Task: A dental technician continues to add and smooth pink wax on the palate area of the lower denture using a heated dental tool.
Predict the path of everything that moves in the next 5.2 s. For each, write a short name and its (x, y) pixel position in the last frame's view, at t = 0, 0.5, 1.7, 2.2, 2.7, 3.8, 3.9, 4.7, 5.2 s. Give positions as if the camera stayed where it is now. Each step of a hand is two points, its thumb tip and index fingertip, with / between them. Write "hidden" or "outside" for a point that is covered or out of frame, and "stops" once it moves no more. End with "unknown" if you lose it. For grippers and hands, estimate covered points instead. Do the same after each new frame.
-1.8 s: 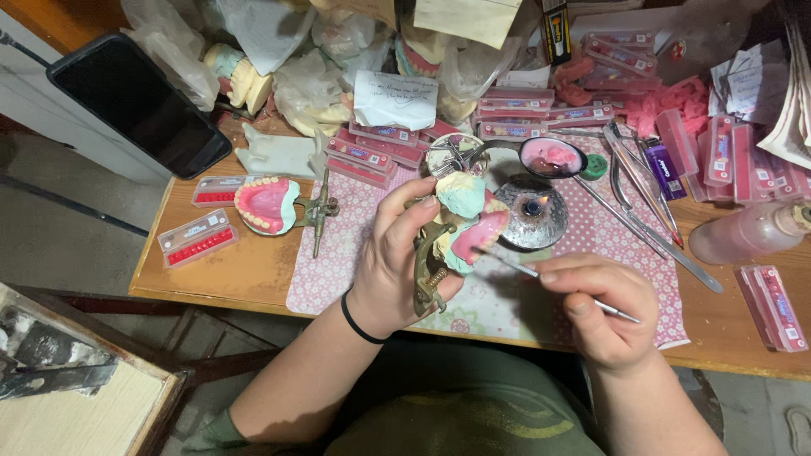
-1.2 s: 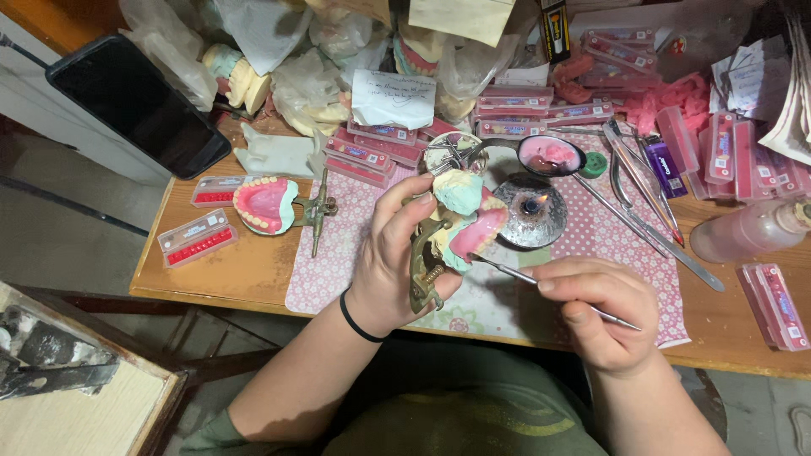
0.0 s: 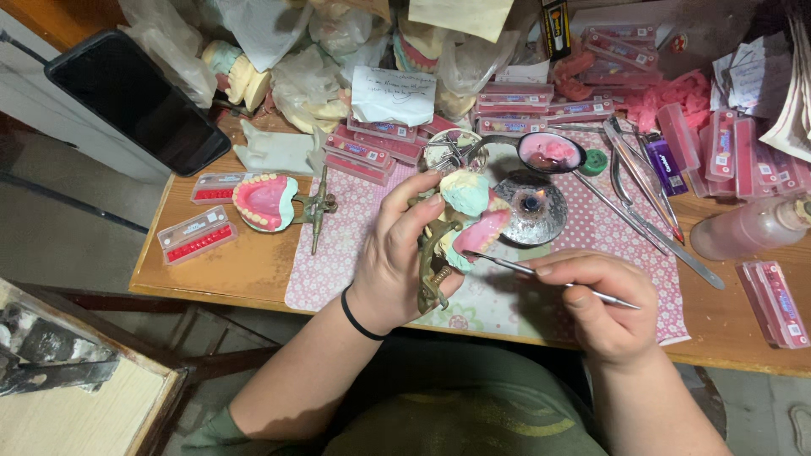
lower denture cast on brass articulator frame: (456, 232) (456, 226) (379, 229) (377, 248) (395, 231) (390, 212) stops
upper denture cast with metal hinge arm: (270, 203) (270, 203) (270, 203) (270, 203) (270, 203) (270, 203) (270, 203) (269, 224) (270, 296)
thin metal wax carving tool: (551, 279) (627, 248) (618, 244) (608, 254) (578, 256) (614, 237) (621, 246) (593, 237) (613, 239)
left hand: (465, 268)/(439, 202) (465, 267)/(427, 188) (401, 277)/(358, 221) (394, 288)/(320, 192) (401, 281)/(331, 180) (333, 234)/(309, 180) (304, 225)/(275, 161) (278, 266)/(274, 195) (297, 343)/(266, 264)
right hand: (568, 296)/(536, 279) (640, 250)/(621, 239) (621, 255)/(617, 237) (609, 257)/(593, 246) (588, 257)/(571, 253) (634, 253)/(623, 242) (638, 255)/(620, 254) (621, 240)/(601, 236) (634, 255)/(606, 245)

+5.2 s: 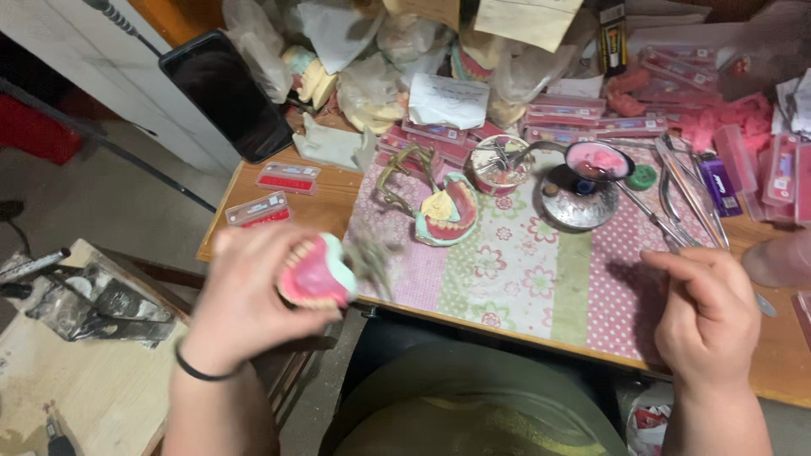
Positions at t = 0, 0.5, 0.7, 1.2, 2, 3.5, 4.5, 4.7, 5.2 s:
lower denture cast on brass articulator frame: (435, 204) (435, 204) (435, 204) (433, 207) (346, 200) stops
upper denture cast with metal hinge arm: (321, 272) (503, 286) (498, 285) (497, 286) (497, 286) (458, 243) (480, 248) stops
thin metal wax carving tool: (659, 251) (672, 249) (663, 245) (667, 251) (660, 253) (673, 239) (643, 236) (624, 292) (582, 312)
left hand: (340, 319)/(319, 244) (508, 327)/(487, 261) (514, 350)/(474, 257) (406, 181)/(391, 160) (304, 169)/(296, 152) (473, 301)/(465, 212) (482, 289)/(500, 211) stops
right hand: (681, 269)/(652, 257) (682, 271)/(651, 260) (677, 274)/(648, 261) (679, 273)/(649, 263) (675, 275)/(642, 266) (669, 236)/(648, 217) (642, 232)/(631, 210) (600, 282)/(592, 260) (562, 309)/(561, 302)

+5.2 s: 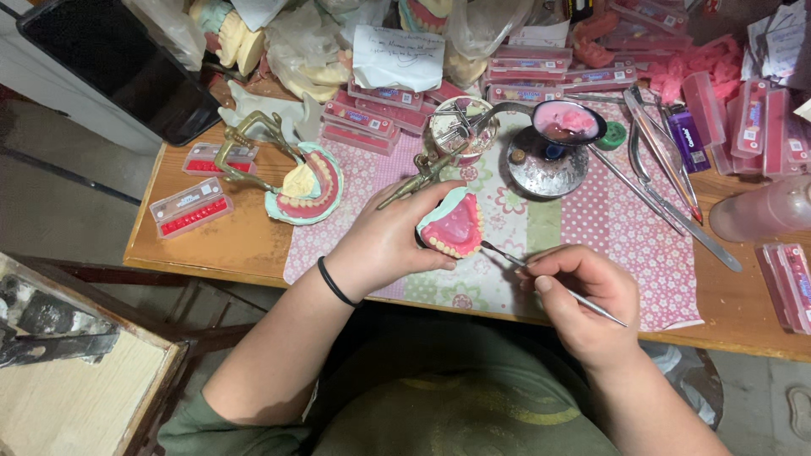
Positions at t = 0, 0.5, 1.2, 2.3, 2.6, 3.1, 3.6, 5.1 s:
thin metal wax carving tool: (555, 284) (549, 285) (552, 281) (548, 289) (542, 290) (546, 284) (532, 294) (529, 288)
right hand: (534, 282)/(533, 275) (527, 280)/(520, 277) (536, 274)/(530, 272) (533, 282)/(524, 282) (524, 284)/(515, 282) (526, 282)/(514, 280) (515, 285)/(507, 286) (503, 279)/(494, 282)

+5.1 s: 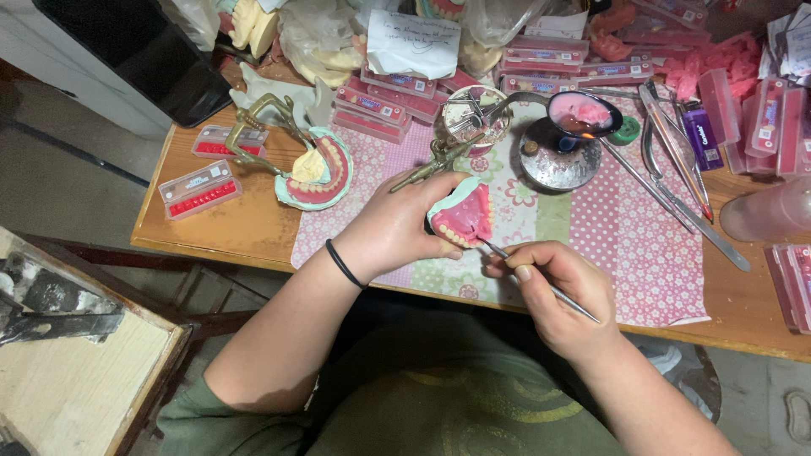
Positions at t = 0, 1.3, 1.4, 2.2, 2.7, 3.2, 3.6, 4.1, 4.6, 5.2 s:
thin metal wax carving tool: (539, 279) (530, 276) (538, 279) (530, 287) (573, 277) (509, 242) (489, 236) (475, 232) (693, 98) (668, 79)
small scrap of pink wax: hidden hidden hidden (491, 229) (491, 229) (482, 225) (517, 194) (567, 151) (625, 100) (608, 92)
left hand: (456, 261)/(471, 181) (455, 258)/(469, 181) (455, 259)/(470, 181) (457, 259)/(471, 181) (453, 258)/(471, 180) (453, 261)/(468, 182) (456, 265)/(462, 195) (456, 257)/(463, 189) (459, 260)/(468, 181) (456, 260)/(467, 179)
right hand: (513, 269)/(504, 273) (511, 268)/(501, 271) (516, 270)/(505, 271) (513, 273)/(501, 271) (561, 267)/(554, 262) (492, 238)/(490, 240) (473, 232)/(474, 232) (468, 229)/(462, 229) (638, 100)/(687, 86) (639, 86)/(655, 82)

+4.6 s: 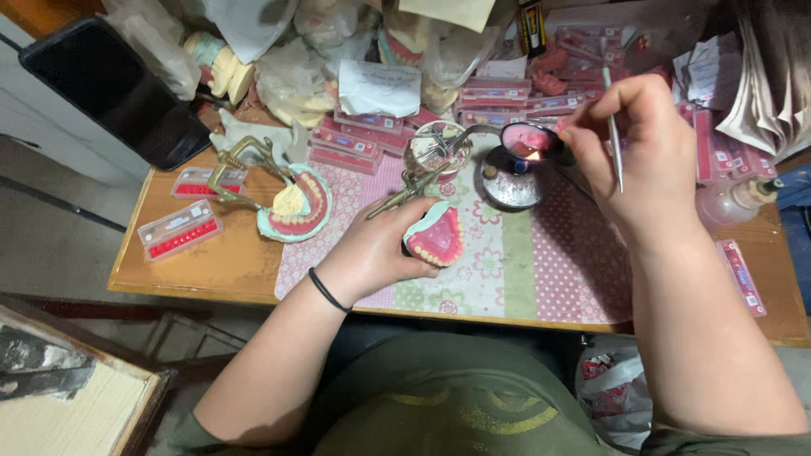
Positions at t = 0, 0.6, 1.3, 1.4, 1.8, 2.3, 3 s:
thin metal wax carving tool: (612, 124) (592, 110) (684, 183) (618, 216) (585, 203) (573, 250) (542, 249)
right hand: (571, 128)/(606, 115) (571, 116)/(582, 113) (655, 166)/(645, 147) (590, 207)/(584, 194) (581, 197)/(571, 182) (554, 239)/(543, 229) (545, 244)/(533, 236)

